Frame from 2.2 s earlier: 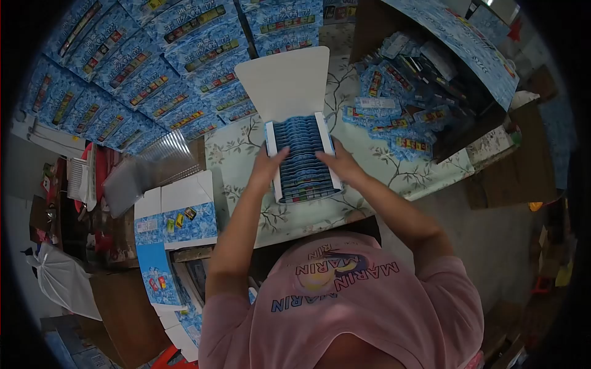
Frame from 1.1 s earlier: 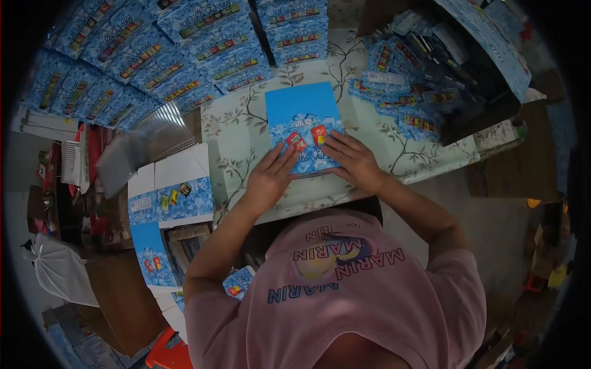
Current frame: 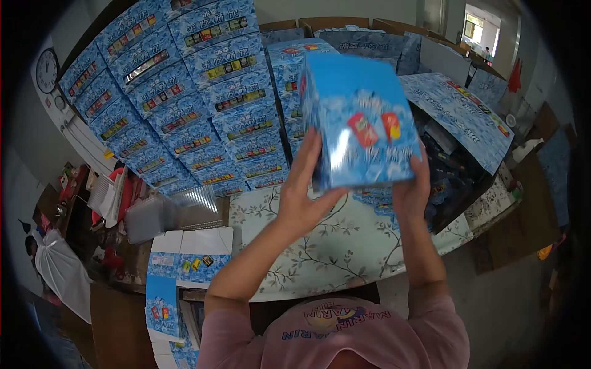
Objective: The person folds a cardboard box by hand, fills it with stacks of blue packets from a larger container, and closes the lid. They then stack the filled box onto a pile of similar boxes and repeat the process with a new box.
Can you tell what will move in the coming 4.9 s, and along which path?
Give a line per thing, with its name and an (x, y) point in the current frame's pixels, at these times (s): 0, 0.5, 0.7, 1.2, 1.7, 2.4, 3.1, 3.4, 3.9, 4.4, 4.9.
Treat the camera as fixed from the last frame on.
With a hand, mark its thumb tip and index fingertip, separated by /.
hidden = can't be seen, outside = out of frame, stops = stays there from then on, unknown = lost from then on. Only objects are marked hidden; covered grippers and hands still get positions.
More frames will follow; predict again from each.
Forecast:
blue printed cardboard display box: (358, 122) (303, 44) stops
blue printed cardboard display box: (187, 265) (187, 265) (190, 266) (193, 265) (199, 267) (200, 267) (195, 270) (198, 269) (204, 262) (223, 226) (338, 238)
left hand: (344, 188)/(317, 134) (251, 216)/(238, 197) (233, 278)/(214, 265) (158, 257)/(146, 257) (163, 265)/(153, 264) (160, 267)/(154, 270) (150, 261)/(148, 268) (146, 261)/(146, 264) (149, 248)/(151, 248) (182, 230)/(178, 217) (320, 249)/(320, 229)
right hand: (415, 155)/(409, 130) (362, 20)/(363, 18) (310, 112)/(303, 102) (222, 260)/(237, 263) (228, 263)/(240, 266) unknown

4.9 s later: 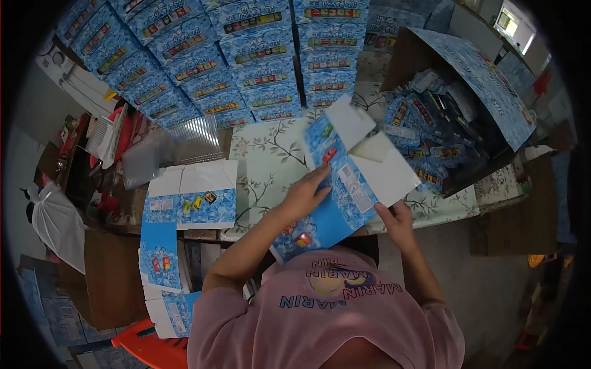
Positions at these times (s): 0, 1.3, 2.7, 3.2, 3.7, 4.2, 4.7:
blue printed cardboard display box: (346, 180) (311, 159) (328, 170) (333, 174) (277, 165) stops
clear ribbed plastic tray: (196, 138) (196, 138) (196, 138) (196, 138) (193, 133) (194, 131) (178, 135)
left hand: (325, 189)/(328, 167) (326, 169)/(325, 168) (312, 168)/(305, 157) (314, 240)/(325, 232) (218, 138)/(211, 138) (218, 139)/(216, 138) (184, 135)/(185, 136)
right hand: (378, 206)/(376, 198) (328, 202)/(328, 174) (371, 146)/(358, 135) (361, 167)/(362, 154) (329, 158)/(328, 149) stops

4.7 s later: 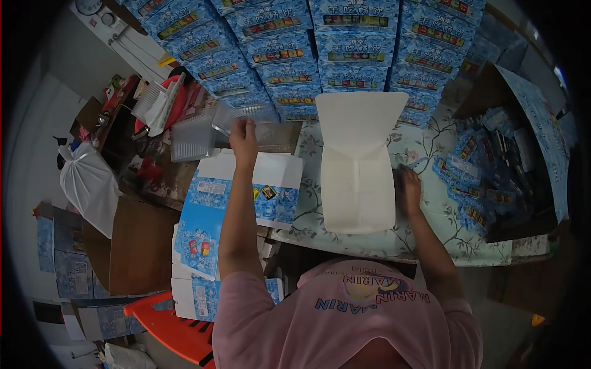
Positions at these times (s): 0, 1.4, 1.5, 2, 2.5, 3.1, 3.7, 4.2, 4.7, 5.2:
clear ribbed plastic tray: (246, 120) (345, 189) stops
stack of blue packets: hidden (480, 177) (480, 177) (480, 177) (444, 208) (439, 200) (434, 210) (449, 210) (463, 222) (454, 229)
left hand: (253, 122)/(253, 123) (426, 236)/(438, 216) (429, 238)/(440, 215) (411, 225)/(419, 209) (388, 226)/(385, 228) (407, 206)/(411, 204) (402, 211)/(395, 201) (402, 222)/(411, 194) (414, 227)/(426, 200) (394, 232)/(399, 212)
right hand: (398, 181)/(398, 171) (473, 148)/(484, 148) (480, 141)/(489, 145) (451, 184)/(458, 170) (425, 190)/(429, 171) (436, 184)/(433, 179) (427, 202)/(431, 196) (432, 176)/(438, 173) (442, 228)/(444, 218) (438, 194)/(449, 183)

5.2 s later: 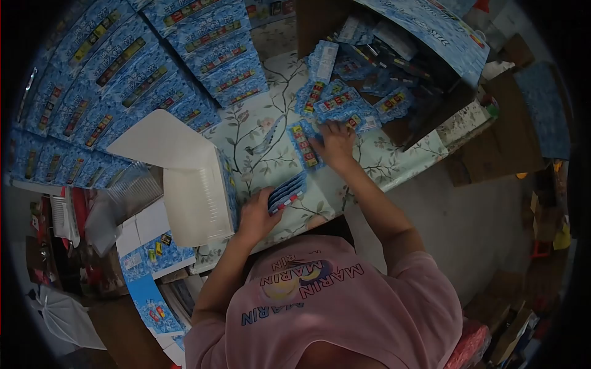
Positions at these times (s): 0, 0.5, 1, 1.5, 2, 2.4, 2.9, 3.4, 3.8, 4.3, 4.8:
blue printed cardboard display box: (198, 200) (198, 200) (198, 200) (198, 200) (198, 200) (198, 200) (198, 200) (198, 200) (198, 200) (198, 200) (207, 189)
stack of blue packets: (286, 194) (286, 183) (305, 190) (311, 189) (307, 196) (293, 162) (302, 176) (299, 182) (291, 177) (295, 179) (174, 176)
left hand: (279, 209)/(270, 188) (284, 206)/(275, 181) (296, 211)/(286, 173) (299, 209)/(295, 173) (302, 209)/(296, 182) (298, 182)/(275, 157) (294, 200)/(288, 164) (292, 202)/(291, 168) (292, 200)/(259, 163) (297, 194)/(272, 156) (183, 219)/(186, 214)
right hand: (311, 142)/(317, 124) (293, 154)/(300, 146) (348, 119)/(348, 109) (366, 139)/(370, 130) (328, 142)/(334, 138) (311, 197)/(317, 181) (350, 137)/(353, 127) (313, 130)/(309, 123) (314, 177)/(310, 152) (319, 197)/(313, 160) (199, 199)/(201, 152)

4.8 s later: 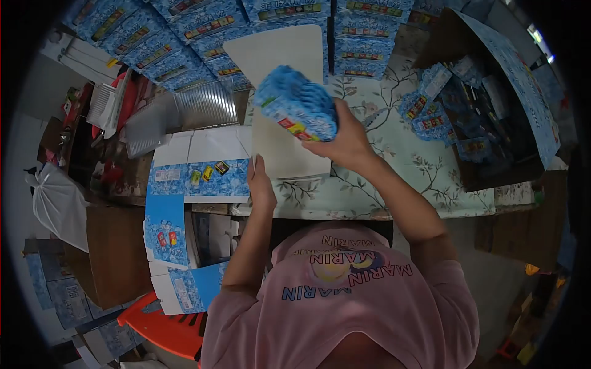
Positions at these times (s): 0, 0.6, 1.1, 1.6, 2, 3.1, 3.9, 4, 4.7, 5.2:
blue printed cardboard display box: (291, 138) (293, 127) (306, 119) (292, 121) stops
stack of blue packets: (297, 106) (298, 147) (304, 145) (297, 145) stops
stack of blue packets: hidden hidden hidden hidden hidden (380, 174) (391, 175) (392, 169) (377, 168) (383, 170)
left hand: (259, 155)/(258, 152) (262, 149)/(260, 142) (266, 141)/(265, 136) (257, 142)/(244, 130) (372, 157)/(375, 136) (370, 180)/(366, 156) (373, 173)/(376, 165) (377, 168)/(380, 162) (363, 172)/(360, 167) (368, 171)/(365, 165)
right hand: (307, 142)/(327, 100) (268, 131)/(281, 114) (294, 152)/(296, 126) (424, 86)/(426, 74) (441, 91)/(436, 83) (414, 169)/(415, 148) (417, 135)/(424, 133) (399, 142)/(401, 140) (384, 133)/(388, 118) (397, 150)/(398, 144)

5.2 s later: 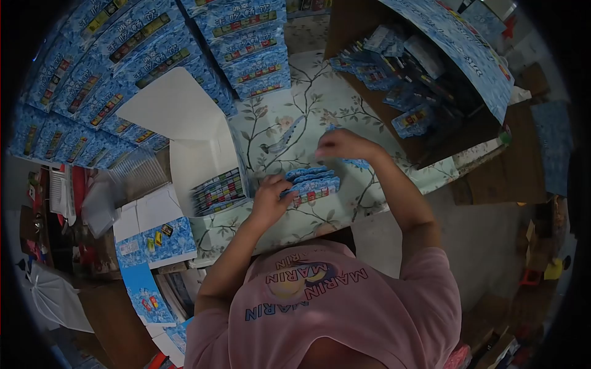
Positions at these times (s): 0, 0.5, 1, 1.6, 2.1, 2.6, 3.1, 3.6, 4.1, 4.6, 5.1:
stack of blue packets: (311, 184) (327, 191) (323, 183) (317, 189) (187, 158) (215, 174) stops
stack of blue packets: hidden hidden hidden hidden hidden hidden hidden (356, 65) (362, 99) (335, 183) (316, 172)
blue packet: (413, 120) (413, 120) (413, 120) (413, 120) (413, 120) (413, 120) (413, 120) (413, 120) (413, 120) (406, 126) (361, 117)
left hand: (293, 194)/(289, 189) (310, 204)/(309, 198) (310, 206)/(310, 200) (313, 207)/(282, 173) (223, 194)/(211, 181) (223, 198)/(213, 185) (224, 199)/(214, 185) (238, 189)/(234, 174) (290, 193)/(291, 173) (316, 192)/(320, 170) (301, 186)/(299, 166)
right hand: (319, 160)/(320, 152) (332, 140)/(331, 130) (342, 181)/(338, 171) (335, 200)/(332, 176) (209, 162)/(205, 140) (184, 175)/(201, 165) (344, 88)/(353, 81) (371, 63)/(369, 67) (357, 105)/(355, 103) (403, 104)/(406, 89) (376, 137)/(380, 121)

